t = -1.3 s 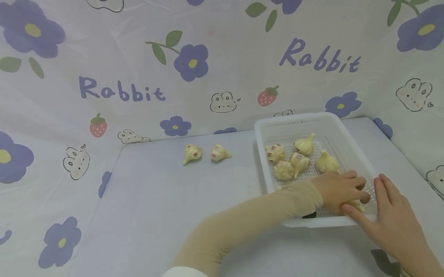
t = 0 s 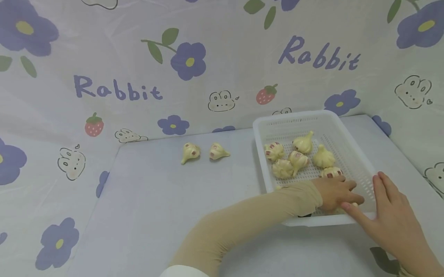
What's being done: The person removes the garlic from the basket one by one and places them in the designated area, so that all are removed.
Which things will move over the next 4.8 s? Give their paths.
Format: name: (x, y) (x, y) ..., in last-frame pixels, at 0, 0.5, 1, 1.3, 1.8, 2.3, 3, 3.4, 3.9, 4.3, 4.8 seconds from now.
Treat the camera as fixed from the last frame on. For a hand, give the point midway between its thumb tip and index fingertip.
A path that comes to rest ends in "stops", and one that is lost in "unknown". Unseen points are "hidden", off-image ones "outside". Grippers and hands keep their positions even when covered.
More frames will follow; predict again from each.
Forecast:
garlic bulb with purple marks: (346, 205) (348, 200) (349, 195) (349, 189) (341, 181) (333, 177) (320, 168) (306, 162) (285, 159) (267, 155) (249, 152)
left hand: (344, 199) (339, 196) (341, 190) (341, 185) (333, 179) (326, 176) (313, 167) (301, 161) (286, 160) (266, 154) (253, 152)

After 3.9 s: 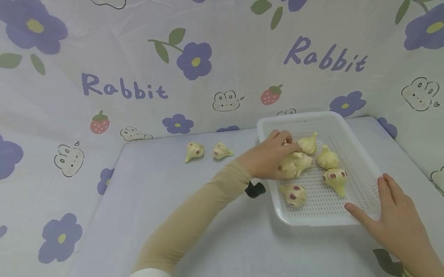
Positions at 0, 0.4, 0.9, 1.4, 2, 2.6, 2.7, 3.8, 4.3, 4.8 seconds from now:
garlic bulb with purple marks: (289, 159) (272, 156) (254, 153) (249, 152) stops
left hand: (290, 160) (270, 154) (257, 152) (252, 152) (251, 152) (253, 152) (253, 152) (251, 151) (248, 149) (249, 147)

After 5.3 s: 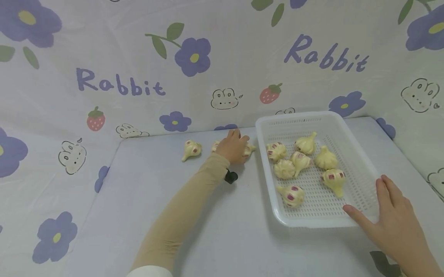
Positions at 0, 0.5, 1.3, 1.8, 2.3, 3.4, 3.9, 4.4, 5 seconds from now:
left hand: (249, 147) (248, 146) (258, 152) (269, 163) (287, 173) (309, 181) (307, 183) (308, 189) (303, 193)

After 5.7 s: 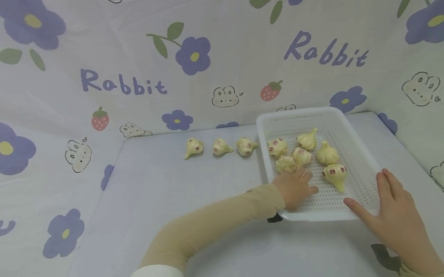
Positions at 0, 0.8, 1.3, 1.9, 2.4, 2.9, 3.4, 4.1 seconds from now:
garlic bulb with purple marks: hidden hidden hidden (305, 193) (296, 189) (290, 181) (276, 173) (241, 166)
left hand: (301, 190) (303, 190) (306, 189) (310, 186) (298, 184) (291, 176) (277, 169) (247, 164)

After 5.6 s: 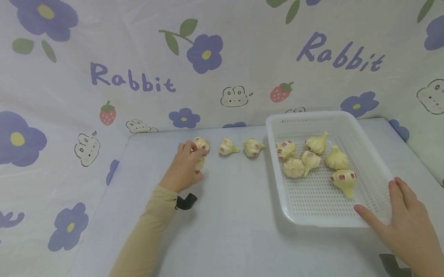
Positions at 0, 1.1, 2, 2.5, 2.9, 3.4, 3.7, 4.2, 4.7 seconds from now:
left hand: (207, 160) (210, 166) (211, 166) (212, 163) (214, 161) (228, 161) (241, 162) (258, 163) (275, 164)

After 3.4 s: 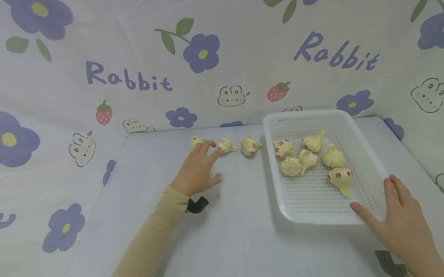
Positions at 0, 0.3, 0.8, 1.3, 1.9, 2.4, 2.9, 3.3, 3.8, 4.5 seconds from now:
left hand: (225, 160) (239, 161) (256, 161) (273, 163) (287, 166) (294, 168) (298, 166) (301, 165) (301, 164) (301, 170)

